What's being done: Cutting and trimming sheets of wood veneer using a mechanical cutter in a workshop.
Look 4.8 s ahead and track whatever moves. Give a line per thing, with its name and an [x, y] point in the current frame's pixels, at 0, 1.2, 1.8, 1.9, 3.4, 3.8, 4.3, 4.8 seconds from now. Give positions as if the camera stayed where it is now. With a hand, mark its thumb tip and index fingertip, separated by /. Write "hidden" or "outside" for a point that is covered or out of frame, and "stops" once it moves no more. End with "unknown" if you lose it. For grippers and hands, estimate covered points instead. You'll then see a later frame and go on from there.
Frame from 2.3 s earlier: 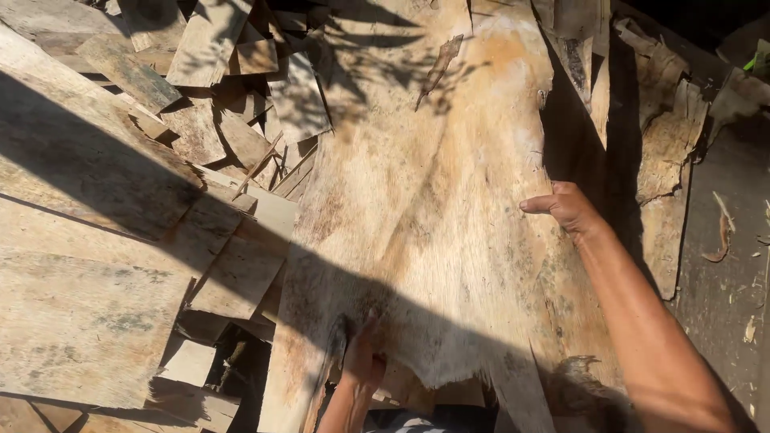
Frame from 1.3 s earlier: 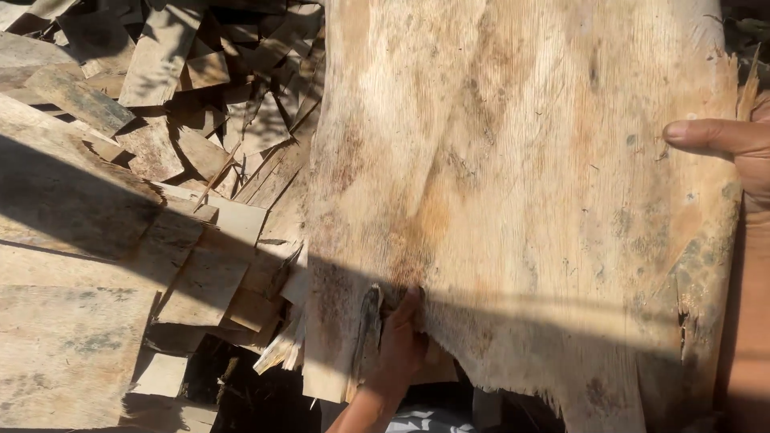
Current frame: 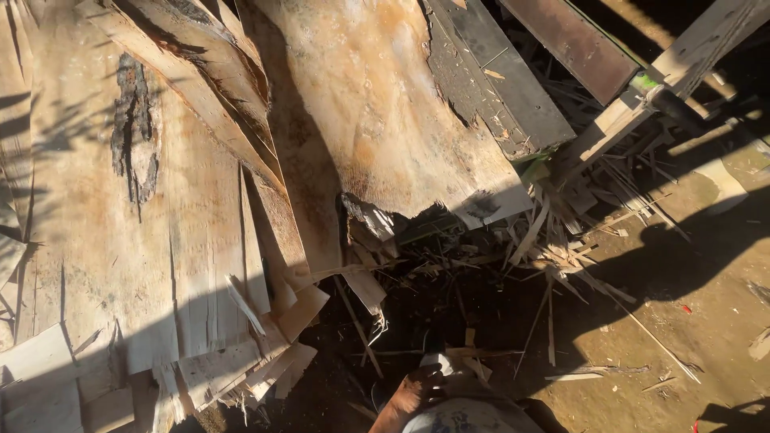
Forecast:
large wood veneer sheet: [367, 108] [376, 140] [375, 143] [372, 138] [379, 80] [374, 91] [372, 122] [375, 131]
pointed veneer piece: hidden hidden hidden hidden outside outside [478, 7] [494, 54]
left hand: [429, 376]/[438, 367] [464, 239]/[462, 242] [475, 115]/[454, 104] [474, 108]/[453, 96] [458, 71]/[450, 59] [455, 76]/[445, 68] [455, 71]/[447, 57] [449, 59]/[447, 64]
right hand: [517, 415]/[514, 408] [596, 201]/[587, 197] [508, 65]/[513, 58] [502, 58]/[509, 50] [457, 8]/[462, 5] [446, 15]/[442, 19] [484, 71]/[486, 64] [513, 119]/[511, 117]

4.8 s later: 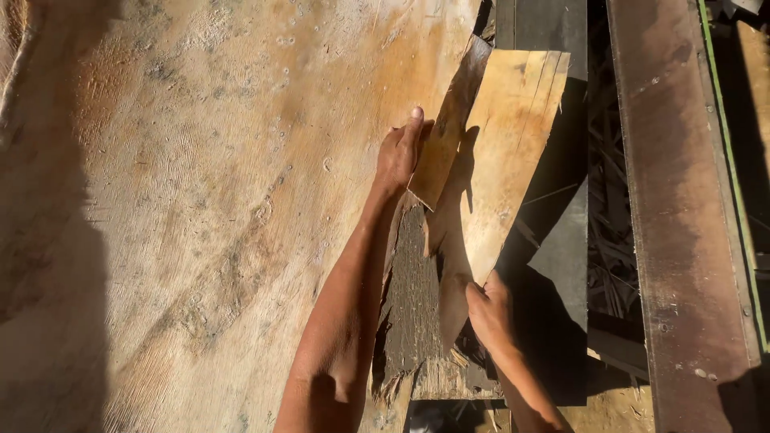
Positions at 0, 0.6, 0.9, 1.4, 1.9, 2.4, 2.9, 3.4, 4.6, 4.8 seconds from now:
large wood veneer sheet: [229, 180] [231, 198] [226, 196] [210, 208] [179, 246] [162, 259] [167, 236] [107, 259] [326, 256] [331, 268]
pointed veneer piece: [499, 168] [507, 182] [507, 180] [520, 186] [474, 219] [361, 309] [371, 328] hidden hidden hidden
left hand: [424, 121]/[424, 114] [424, 166]/[425, 144] [431, 180]/[433, 157] [298, 228]/[279, 196] [294, 322]/[264, 290] [286, 323]/[254, 290] [234, 357]/[204, 334] outside outside outside
right hand: [462, 278]/[466, 264] [463, 277]/[472, 260] [460, 284]/[471, 274] [490, 279]/[516, 262] [434, 292]/[441, 279] [353, 393]/[359, 382] outside outside outside/[436, 410] outside/[471, 408]

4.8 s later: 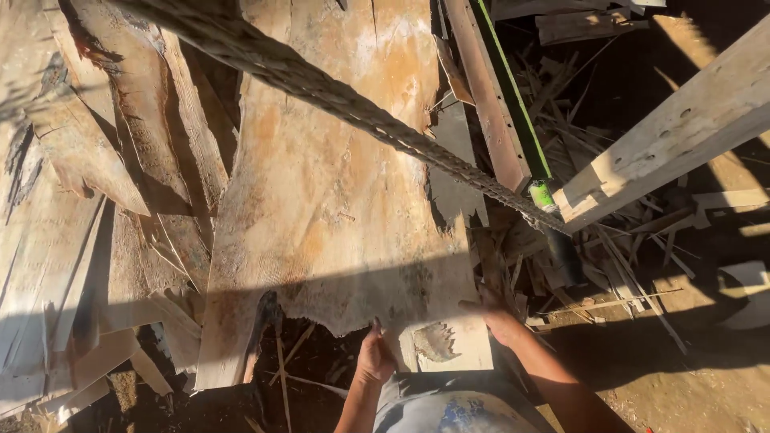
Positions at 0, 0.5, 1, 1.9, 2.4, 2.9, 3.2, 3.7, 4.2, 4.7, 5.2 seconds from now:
large wood veneer sheet: [337, 180] [368, 165] [371, 180] [370, 149] [373, 142] [370, 130] [369, 126] [377, 123] [375, 135] [379, 128] [391, 120]
green cutter blade arm with black handle: [496, 102] [503, 104] [501, 98] [492, 97] [491, 113] [491, 107] [503, 101] [504, 110] [497, 125] [487, 131] [501, 121]
left hand: [377, 322]/[393, 320] [441, 327]/[444, 325] [481, 350]/[484, 346] [470, 265]/[467, 264] [461, 233]/[466, 235] [456, 233]/[460, 236] [453, 218]/[456, 216] [460, 194]/[452, 199] [449, 196]/[448, 202] [455, 197]/[451, 203] [475, 196]/[468, 197]
right hand: [466, 303]/[468, 287] [559, 264]/[560, 257] [568, 258]/[573, 247] [554, 244]/[555, 233] [528, 256]/[530, 247] [528, 250]/[532, 236] [549, 230]/[548, 213] [543, 238]/[547, 219] [530, 251]/[536, 234] [511, 260]/[519, 244] [532, 241]/[536, 228]

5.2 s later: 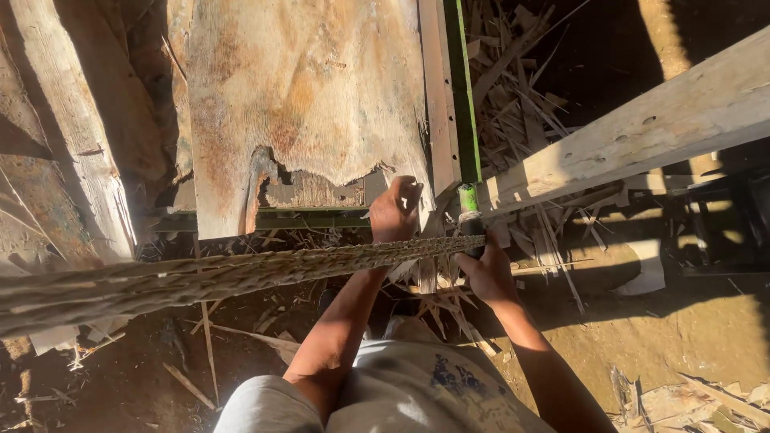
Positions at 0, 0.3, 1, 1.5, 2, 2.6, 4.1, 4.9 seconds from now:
large wood veneer sheet: [307, 78] [320, 79] [324, 58] [331, 20] [332, 23] [312, 63] [293, 41] [293, 26]
green cutter blade arm with black handle: [450, 96] [467, 109] [420, 16] stops
long veneer edge offcut: hidden hidden [433, 248] [437, 271] [441, 290] [450, 232] [424, 244] hidden
left hand: [410, 186]/[403, 185] [373, 181]/[348, 165] [410, 153]/[386, 129] [413, 155]/[388, 134] [412, 160]/[389, 136] [405, 164]/[384, 140] [393, 157]/[366, 134] [182, 216]/[178, 223]
right hand: [460, 255]/[470, 236] [469, 254]/[480, 233] [433, 215]/[430, 209] [417, 185]/[418, 187] [440, 258]/[437, 254] [459, 208]/[467, 186] [417, 269]/[415, 270] [399, 260]/[397, 253]

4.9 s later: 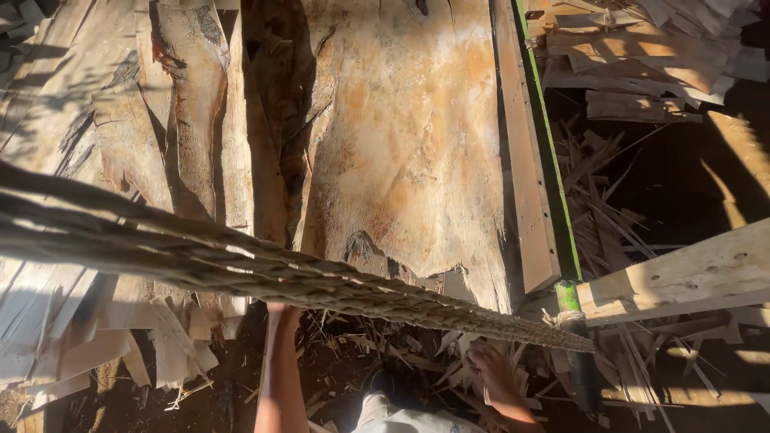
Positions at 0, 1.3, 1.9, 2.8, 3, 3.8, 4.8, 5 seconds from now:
large wood veneer sheet: [409, 144] [391, 190] [390, 188] [424, 156] [424, 166] [462, 135] [409, 215] [410, 212]
left hand: [290, 281]/[283, 287] [282, 336]/[284, 342] [298, 347]/[295, 343] [350, 303]/[378, 296] [307, 309]/[328, 298] [313, 329]/[322, 323] [319, 338]/[321, 327] [320, 356]/[318, 342]
right hand: [473, 355]/[470, 346] [486, 302]/[482, 290] [491, 282]/[478, 281] [340, 234]/[344, 232] [361, 295]/[360, 295] [541, 345]/[545, 342] [541, 389]/[535, 381] [543, 390]/[538, 385]

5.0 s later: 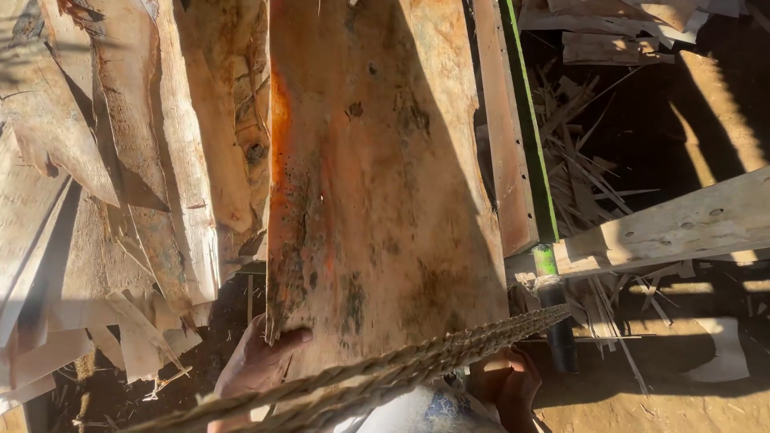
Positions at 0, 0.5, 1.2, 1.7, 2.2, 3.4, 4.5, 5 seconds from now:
large wood veneer sheet: [379, 192] [389, 190] [398, 187] [387, 175] [383, 173] [380, 184] [368, 190] [377, 182]
green cutter blade arm with black handle: [515, 126] [515, 126] [515, 126] [504, 128] [506, 115] [505, 122] [497, 119] [491, 119]
left hand: [293, 342]/[290, 328] [305, 307]/[303, 296] [304, 284]/[304, 276] [300, 263]/[300, 265] [306, 277]/[297, 270] [303, 285]/[293, 277] [277, 290]/[284, 277] [308, 275]/[294, 270]
right hand: [510, 358]/[506, 353] [514, 353]/[505, 350] [508, 323]/[507, 318] [567, 329]/[545, 307] [544, 340]/[547, 308] [549, 342]/[561, 302] [543, 346]/[560, 302] [537, 339]/[547, 314]

